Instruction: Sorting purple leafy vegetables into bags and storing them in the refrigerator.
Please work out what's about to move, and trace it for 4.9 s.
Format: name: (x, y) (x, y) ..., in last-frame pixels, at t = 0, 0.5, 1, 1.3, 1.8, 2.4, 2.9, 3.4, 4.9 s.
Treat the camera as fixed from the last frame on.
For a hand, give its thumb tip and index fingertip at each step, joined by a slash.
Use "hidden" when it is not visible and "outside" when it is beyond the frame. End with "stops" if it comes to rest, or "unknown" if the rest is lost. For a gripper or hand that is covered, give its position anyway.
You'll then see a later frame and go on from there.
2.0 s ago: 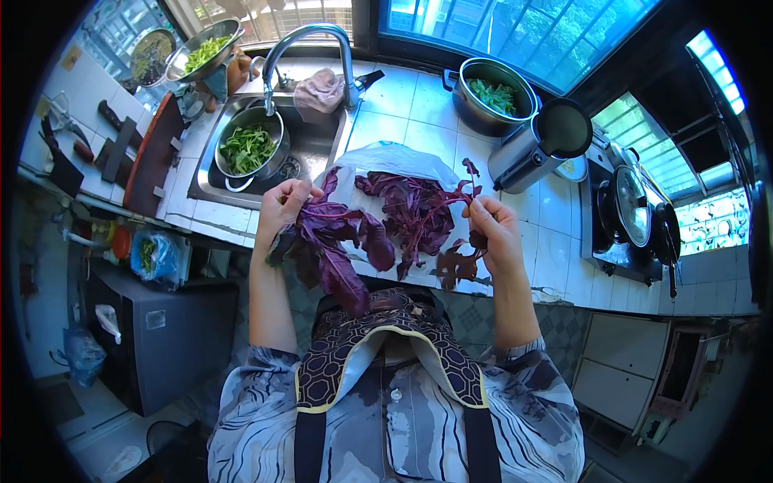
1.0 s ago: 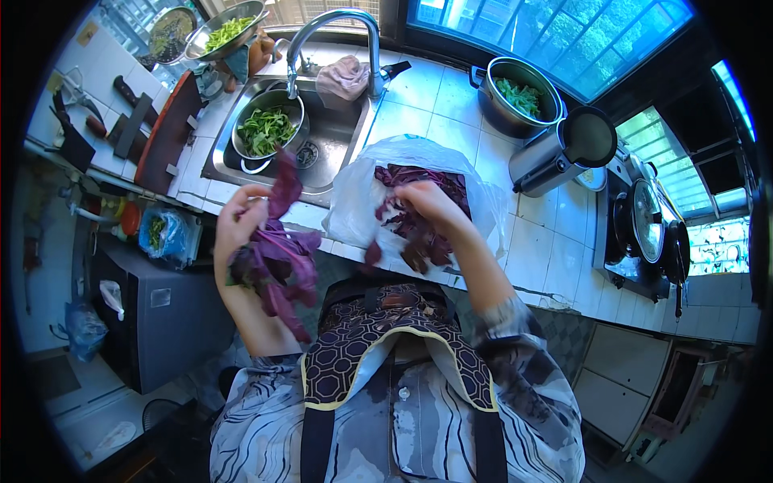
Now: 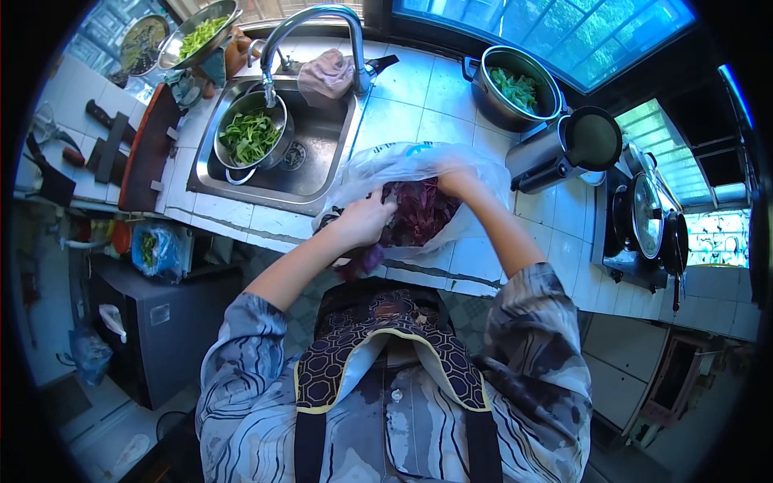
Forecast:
bunch of purple leaves: (356, 251) (359, 229) (388, 247) (390, 256) (394, 257) (393, 251) (378, 235) (391, 258) (340, 284)
purple leafy sprig: hidden (422, 215) (435, 227) (432, 229) (432, 233) (427, 236) (429, 227) (437, 246) (389, 224)
left hand: (373, 224)/(389, 206) (375, 184)/(386, 178) (425, 203)/(426, 193) (427, 207)/(427, 200) (423, 206)/(420, 200) (424, 200)/(421, 198) (378, 175)/(377, 178) (429, 204)/(430, 209) (307, 240)/(315, 245)
right hand: (444, 175)/(437, 165) (449, 199)/(446, 192) (452, 194)/(447, 185) (442, 197)/(435, 186) (446, 194)/(442, 191) (436, 206)/(441, 203) (448, 199)/(449, 201) (442, 193)/(442, 200) (406, 224)/(413, 227)

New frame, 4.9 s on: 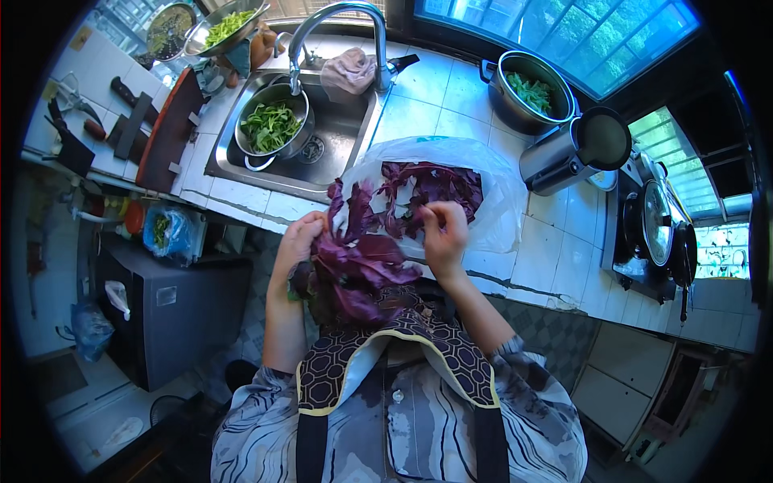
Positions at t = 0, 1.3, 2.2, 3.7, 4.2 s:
bunch of purple leaves: (353, 268) (357, 262) (354, 274) (372, 273) (368, 269)
purple leafy sprig: (405, 211) (427, 210) hidden hidden hidden
purple leafy sprig: hidden hidden hidden (402, 198) (417, 215)
left hand: (323, 222)/(330, 227) (392, 227)/(386, 216) (360, 233)/(371, 194) (379, 237)/(393, 207) (383, 231)/(395, 222)
right hand: (421, 212)/(428, 215) (448, 204)/(448, 212) (448, 164)/(449, 155) (408, 179)/(409, 178) (439, 213)/(438, 213)

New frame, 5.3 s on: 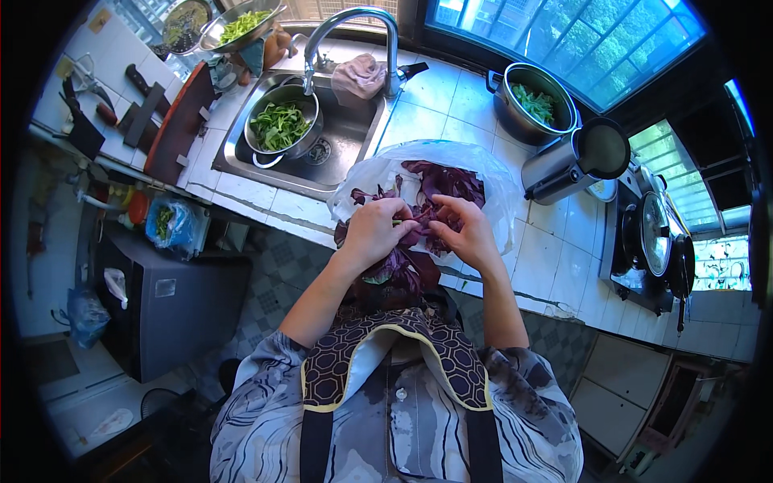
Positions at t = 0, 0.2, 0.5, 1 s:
bunch of purple leaves: (389, 275) (395, 276) (397, 280) (317, 265)
purple leafy sprig: (420, 227) (421, 237) (416, 251) hidden
left hand: (414, 226)/(406, 219) (416, 229)/(417, 221) (400, 223)/(406, 222) (312, 225)/(306, 227)
right hand: (434, 225)/(435, 208) (428, 221)/(429, 215) (421, 231)/(424, 233) (453, 172)/(458, 163)

